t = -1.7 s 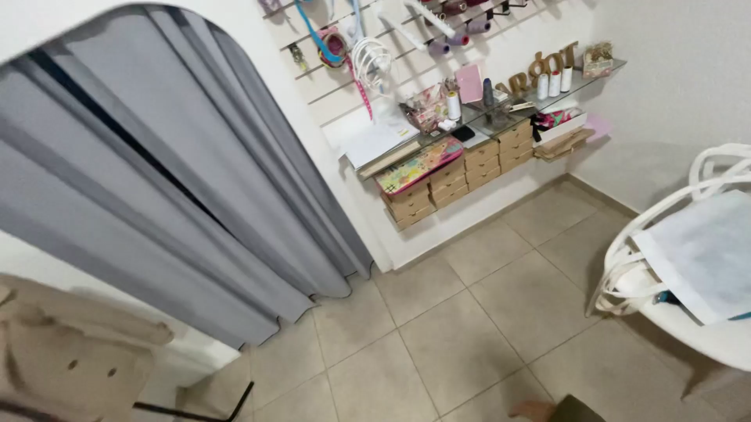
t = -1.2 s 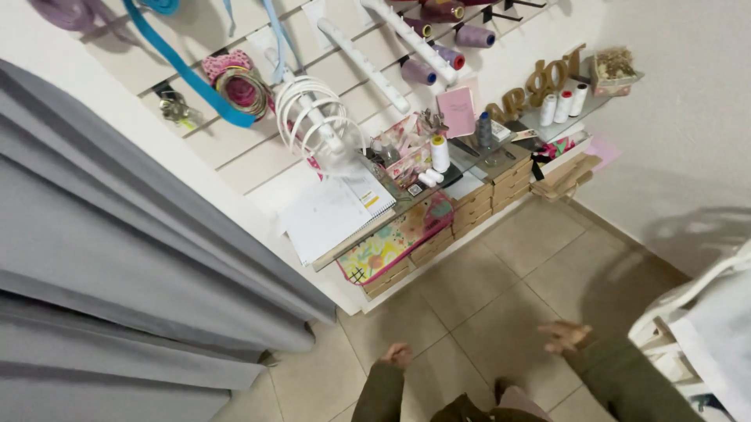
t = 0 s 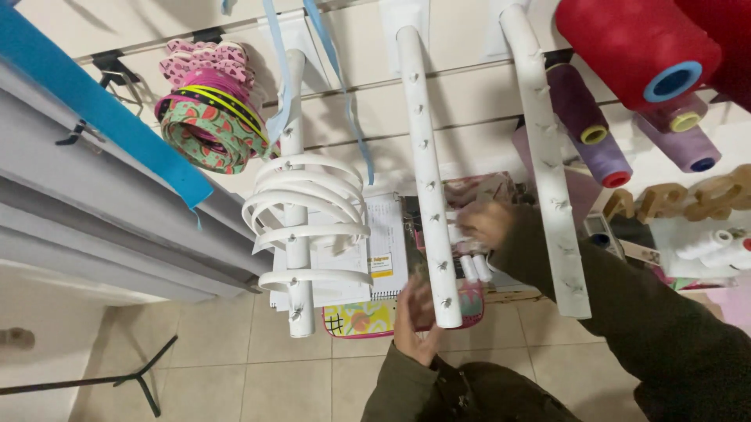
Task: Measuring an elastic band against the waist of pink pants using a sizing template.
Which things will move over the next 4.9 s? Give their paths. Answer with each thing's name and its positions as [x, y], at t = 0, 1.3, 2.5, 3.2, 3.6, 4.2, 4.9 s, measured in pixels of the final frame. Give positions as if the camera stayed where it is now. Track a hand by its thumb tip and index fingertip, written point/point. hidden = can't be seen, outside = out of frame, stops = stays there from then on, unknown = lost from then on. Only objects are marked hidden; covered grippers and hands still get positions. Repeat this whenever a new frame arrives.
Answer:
bunch of white labels and tapes: hidden [439, 313] [427, 297] [425, 329] [422, 331] [428, 322] [427, 323]
left hand: [449, 317]/[426, 282] [447, 303]/[449, 290] [443, 297]/[444, 281] [434, 323]/[438, 319] [429, 321]/[432, 316] [449, 327]/[451, 308] [435, 327]/[436, 322]
right hand: [463, 232]/[464, 234] [516, 268]/[524, 243] [485, 228]/[485, 221] [440, 232]/[438, 232] [452, 235]/[448, 230] [478, 274]/[472, 271] [439, 231]/[440, 231]

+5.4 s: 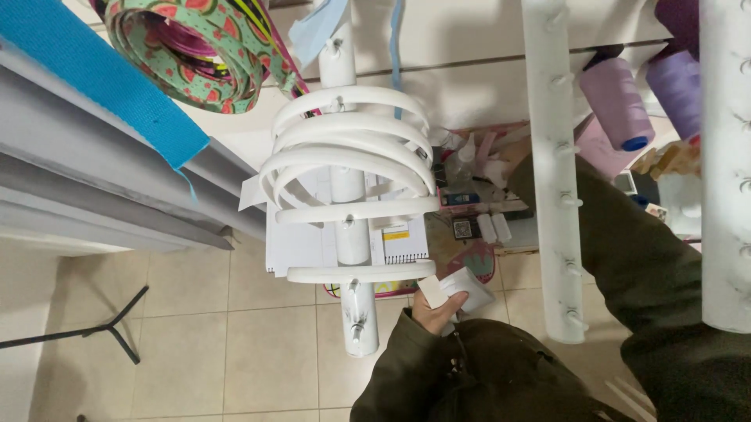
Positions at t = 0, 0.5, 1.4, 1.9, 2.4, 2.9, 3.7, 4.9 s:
bunch of white labels and tapes: [455, 291] [457, 292] [454, 296] [466, 295] [466, 298] [485, 314] [480, 338] [490, 303]
left hand: [463, 298]/[465, 288] [464, 298]/[467, 288] [464, 302]/[466, 289] [476, 301]/[476, 289] [483, 303]/[475, 274] [488, 309]/[487, 300] [478, 323]/[476, 320] [475, 312]/[472, 297]
right hand: [515, 236]/[510, 231] [523, 255]/[518, 247] [525, 265]/[516, 252] [505, 203]/[497, 188] [516, 208]/[507, 189] [511, 286]/[501, 255] [474, 195]/[484, 186] [456, 227]/[460, 207]

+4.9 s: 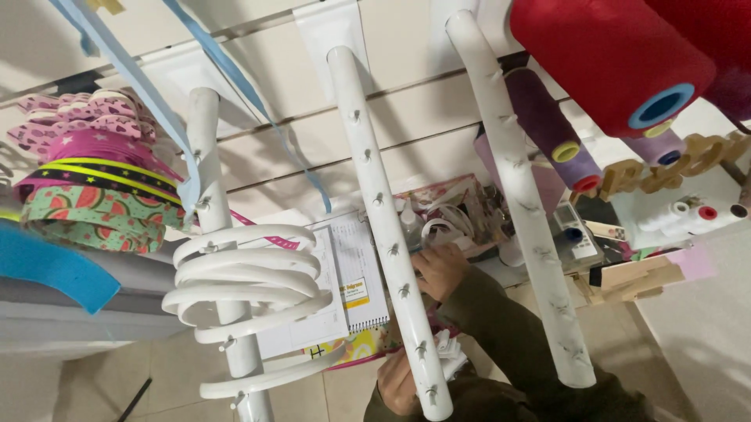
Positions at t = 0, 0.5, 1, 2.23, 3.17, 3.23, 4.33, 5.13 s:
colorful patterned zip case: [370, 340] [370, 340] [370, 340] [406, 337] outside outside hidden hidden
bunch of white labels and tapes: [446, 354] [408, 388] [414, 378] outside outside outside outside outside
left hand: [435, 365]/[428, 350] [420, 374]/[414, 361] [421, 379]/[415, 367] outside/[392, 415] unknown
right hand: [412, 280]/[413, 260] [441, 265]/[434, 253] [462, 341]/[455, 329] [410, 350]/[406, 346] outside outside unknown

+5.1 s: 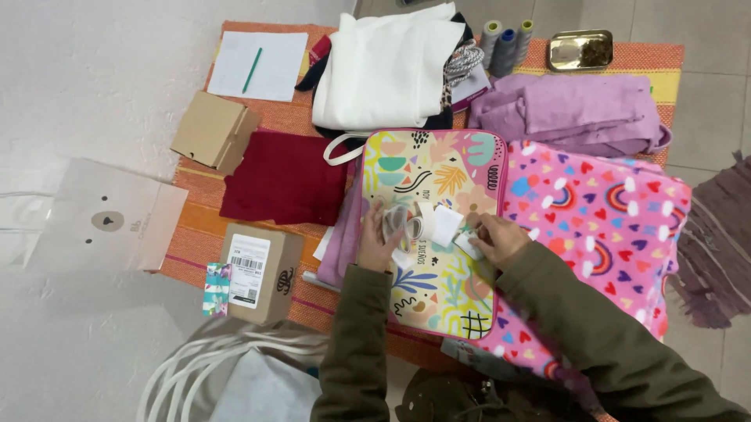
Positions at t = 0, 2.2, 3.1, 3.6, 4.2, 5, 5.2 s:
left hand: [403, 228]/[379, 198] outside outside outside outside outside outside
right hand: [471, 241]/[478, 224] outside outside outside outside outside outside

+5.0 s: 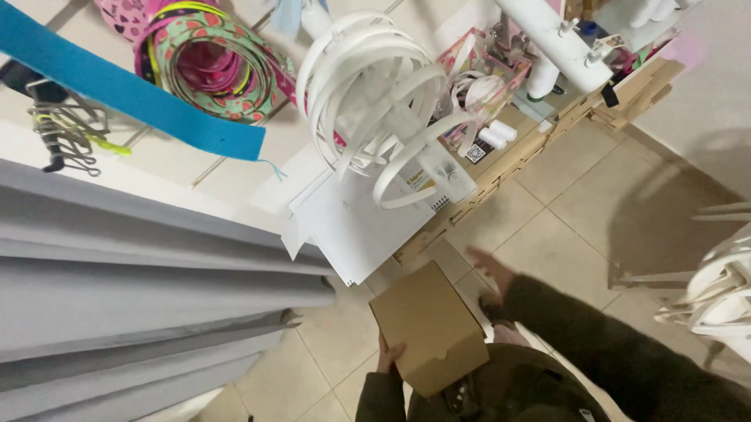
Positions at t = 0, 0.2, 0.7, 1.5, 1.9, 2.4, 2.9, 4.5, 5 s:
brown cardboard box: [428, 328] [454, 335] [628, 393] outside outside outside outside hidden hidden
left hand: [405, 343]/[386, 314] [424, 341]/[406, 307] [545, 337]/[553, 311] outside outside outside outside outside [566, 364]/[553, 352]
right hand: [486, 279]/[481, 245] [491, 385]/[473, 350] outside outside outside outside outside unknown

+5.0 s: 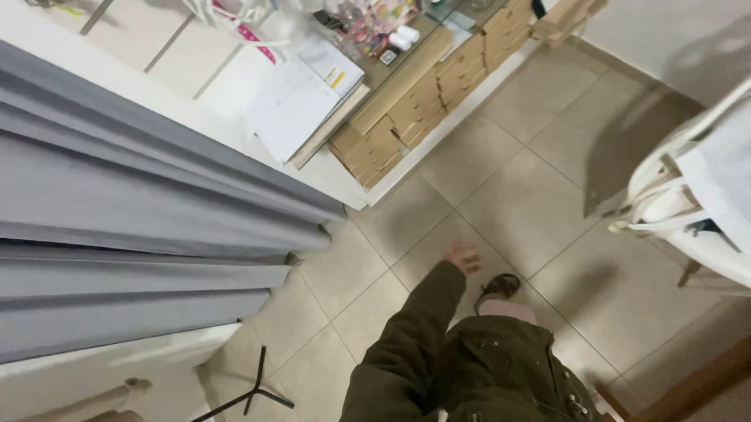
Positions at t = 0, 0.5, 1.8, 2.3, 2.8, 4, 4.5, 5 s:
brown cardboard box: [361, 148] [361, 148] [386, 218] [421, 224] [424, 219] [417, 221] [429, 229] [583, 343]
left hand: [470, 246]/[467, 242] [334, 168]/[343, 172] [355, 246]/[363, 242] [391, 244]/[394, 223] [394, 242]/[391, 208] [395, 241]/[383, 205] [400, 255]/[396, 209] [485, 313]/[522, 270]

